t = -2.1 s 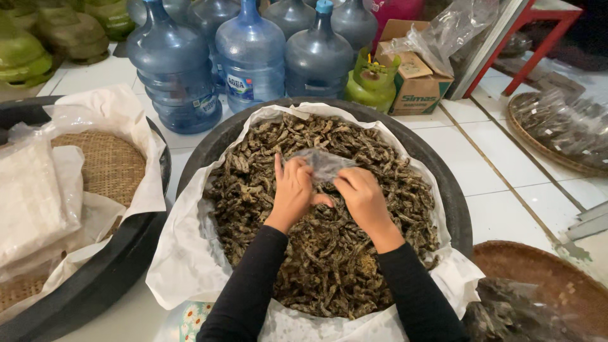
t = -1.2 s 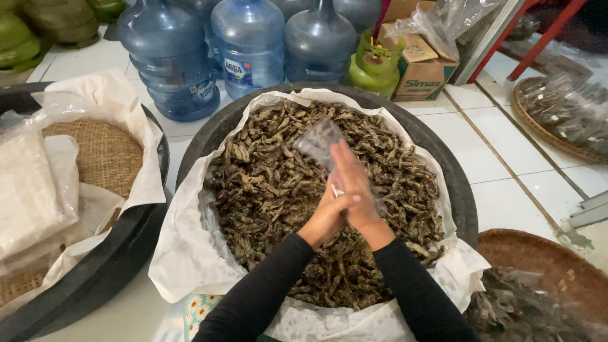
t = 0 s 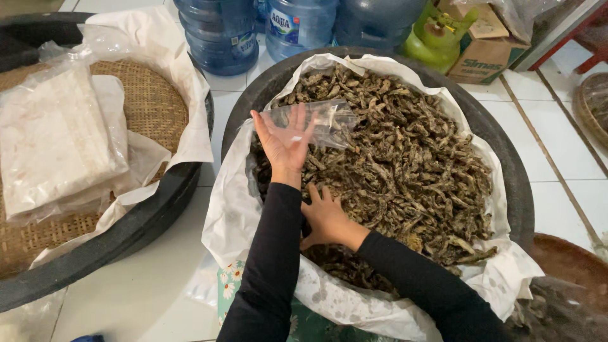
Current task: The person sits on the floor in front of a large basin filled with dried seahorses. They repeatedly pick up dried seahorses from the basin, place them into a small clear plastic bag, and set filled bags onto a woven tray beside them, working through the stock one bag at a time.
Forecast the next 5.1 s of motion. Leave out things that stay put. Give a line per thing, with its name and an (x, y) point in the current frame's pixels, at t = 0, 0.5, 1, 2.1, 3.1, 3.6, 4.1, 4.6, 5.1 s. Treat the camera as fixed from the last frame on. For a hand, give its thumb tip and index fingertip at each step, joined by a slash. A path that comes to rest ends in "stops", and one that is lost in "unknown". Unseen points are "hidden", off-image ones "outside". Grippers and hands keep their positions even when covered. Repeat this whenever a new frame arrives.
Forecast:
small clear plastic bag: (306, 123) (310, 121) (346, 136) (359, 138) (377, 145) (372, 150) (353, 139) (367, 134) (355, 135)
handful of dried seahorses: hidden (320, 209) (477, 119) (446, 139) (419, 143) hidden hidden hidden hidden
left hand: (253, 117)/(266, 110) (264, 119)/(273, 118) (303, 126)/(309, 134) (306, 148)/(328, 155) (313, 149)/(344, 143) (317, 146)/(351, 141) (303, 133)/(321, 122) (341, 125)/(348, 122) (323, 129)/(335, 127)
right hand: (305, 252)/(297, 208) (324, 228)/(315, 204) (442, 136)/(472, 122) (423, 143)/(443, 131) (442, 141)/(444, 125) (410, 155)/(415, 145) (404, 159)/(408, 156) (389, 166)/(390, 156) (385, 183)/(384, 159)

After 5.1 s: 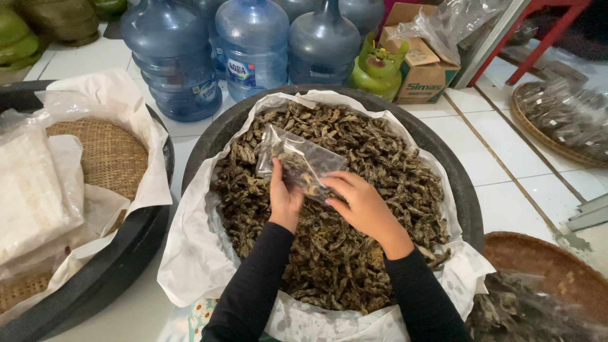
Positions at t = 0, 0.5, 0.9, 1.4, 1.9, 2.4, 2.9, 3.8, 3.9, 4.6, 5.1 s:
small clear plastic bag: (299, 162) (318, 168) (315, 168) (280, 160) (295, 163) (289, 160) (276, 162) (276, 162) (275, 162) (272, 160) (303, 169)
left hand: (274, 161)/(286, 157) (305, 165)/(314, 162) (304, 166)/(311, 165) (251, 165)/(262, 157) (273, 162)/(284, 156) (263, 164)/(275, 157) (252, 164)/(264, 158) (258, 161)/(271, 154) (253, 164)/(267, 155) (250, 164)/(264, 158) (287, 168)/(300, 165)
right hand: (326, 202)/(323, 181) (335, 180)/(339, 174) (331, 180)/(332, 169) (340, 196)/(342, 182) (334, 182)/(340, 178) (342, 177)/(335, 164) (333, 186)/(335, 170) (340, 177)/(330, 171) (329, 182)/(323, 175) (311, 204)/(307, 193) (334, 180)/(338, 172)

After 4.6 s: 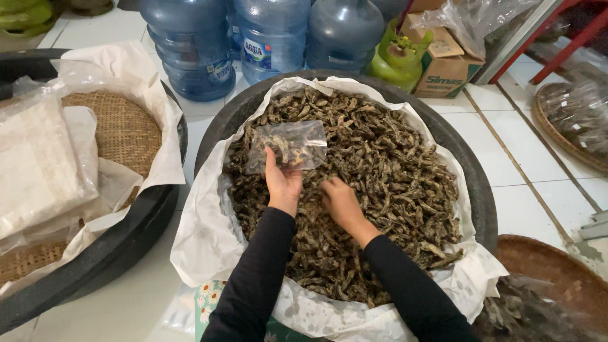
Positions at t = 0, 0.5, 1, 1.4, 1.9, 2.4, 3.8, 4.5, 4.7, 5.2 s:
small clear plastic bag: (287, 146) (321, 158) (314, 151) (316, 156) (308, 153) (296, 151) (406, 176) (576, 323) (552, 310) hidden
left hand: (265, 149)/(279, 143) (303, 156)/(316, 153) (285, 156)/(296, 150) (294, 148)/(309, 143) (281, 152)/(295, 149) (272, 153)/(287, 148) (408, 181)/(424, 186) (366, 208)/(365, 192) (138, 279)/(121, 282) (197, 285)/(170, 272)
right hand: (324, 193)/(321, 183) (354, 170)/(359, 163) (370, 169)/(373, 165) (356, 179)/(354, 173) (363, 180)/(353, 173) (365, 179)/(364, 172) (419, 221)/(423, 189) (588, 320)/(594, 301) (558, 309)/(565, 294) (485, 244)/(492, 231)

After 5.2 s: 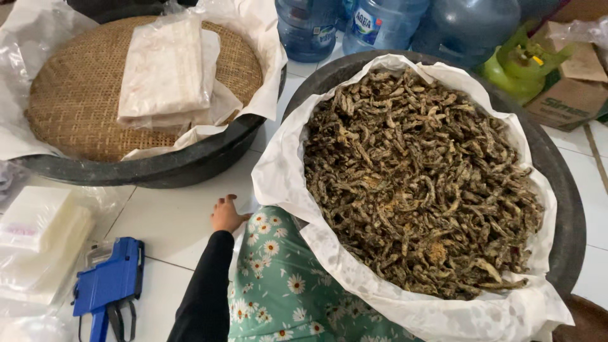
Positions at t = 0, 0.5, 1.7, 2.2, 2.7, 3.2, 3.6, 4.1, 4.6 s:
small clear plastic bag: hidden hidden (173, 199) (403, 113) (406, 128) (437, 112) (494, 124) (465, 161) (377, 124)
left hand: (253, 214)/(236, 194) (264, 187)/(260, 170) (134, 207)/(109, 205) (356, 91)/(355, 93) (392, 123)/(391, 117) (437, 149)/(447, 141) (472, 178)/(475, 154) (461, 181)/(452, 156) (357, 98)/(342, 96)
right hand: (559, 283)/(573, 274) (429, 162)/(438, 145) (385, 179)/(388, 168) (401, 178)/(403, 168) (425, 159)/(424, 147) (450, 159)/(445, 141) (508, 150)/(513, 127) (449, 154)/(470, 124) (462, 163)/(468, 155)

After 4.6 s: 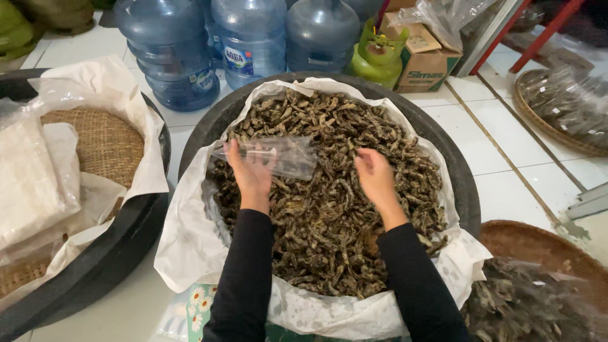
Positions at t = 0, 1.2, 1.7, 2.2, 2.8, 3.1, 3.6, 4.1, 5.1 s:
small clear plastic bag: (271, 157) (322, 167) (314, 164) (309, 156) (297, 154) (296, 156) (306, 155) (307, 163) (287, 154)
handful of dried seahorses: hidden (389, 143) (347, 152) hidden hidden hidden hidden hidden hidden
left hand: (238, 143)/(228, 142) (286, 162)/(283, 171) (270, 170)/(277, 182) (260, 172)/(289, 159) (247, 166)/(277, 149) (246, 169)/(271, 155) (253, 170)/(286, 153) (260, 169)/(291, 155) (265, 152)/(274, 146)
right hand: (356, 163)/(358, 153) (381, 144)/(405, 137) (357, 161)/(354, 144) (383, 146)/(387, 131) (325, 170)/(343, 146) (358, 157)/(360, 144) (357, 143)/(354, 129) (329, 165)/(326, 144) (314, 155)/(331, 161)

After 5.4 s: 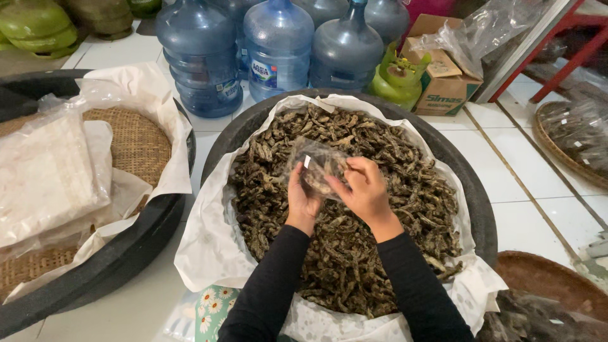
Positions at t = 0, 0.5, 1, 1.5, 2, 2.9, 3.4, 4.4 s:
small clear plastic bag: (318, 168) (308, 170) (304, 162) (305, 165) (300, 165) (311, 168) (307, 166) (350, 167)
left hand: (298, 162)/(305, 160) (287, 164)/(303, 160) (278, 168)/(293, 161) (281, 165)/(295, 157) (274, 166)/(290, 156) (293, 169)/(313, 159) (280, 167)/(291, 160) (364, 191)/(376, 188)
right hand: (332, 175)/(348, 175) (340, 179)/(332, 165) (358, 158)/(354, 149) (350, 196)/(343, 183) (356, 171)/(351, 164) (342, 180)/(330, 167) (345, 187)/(342, 175) (365, 206)/(371, 167)

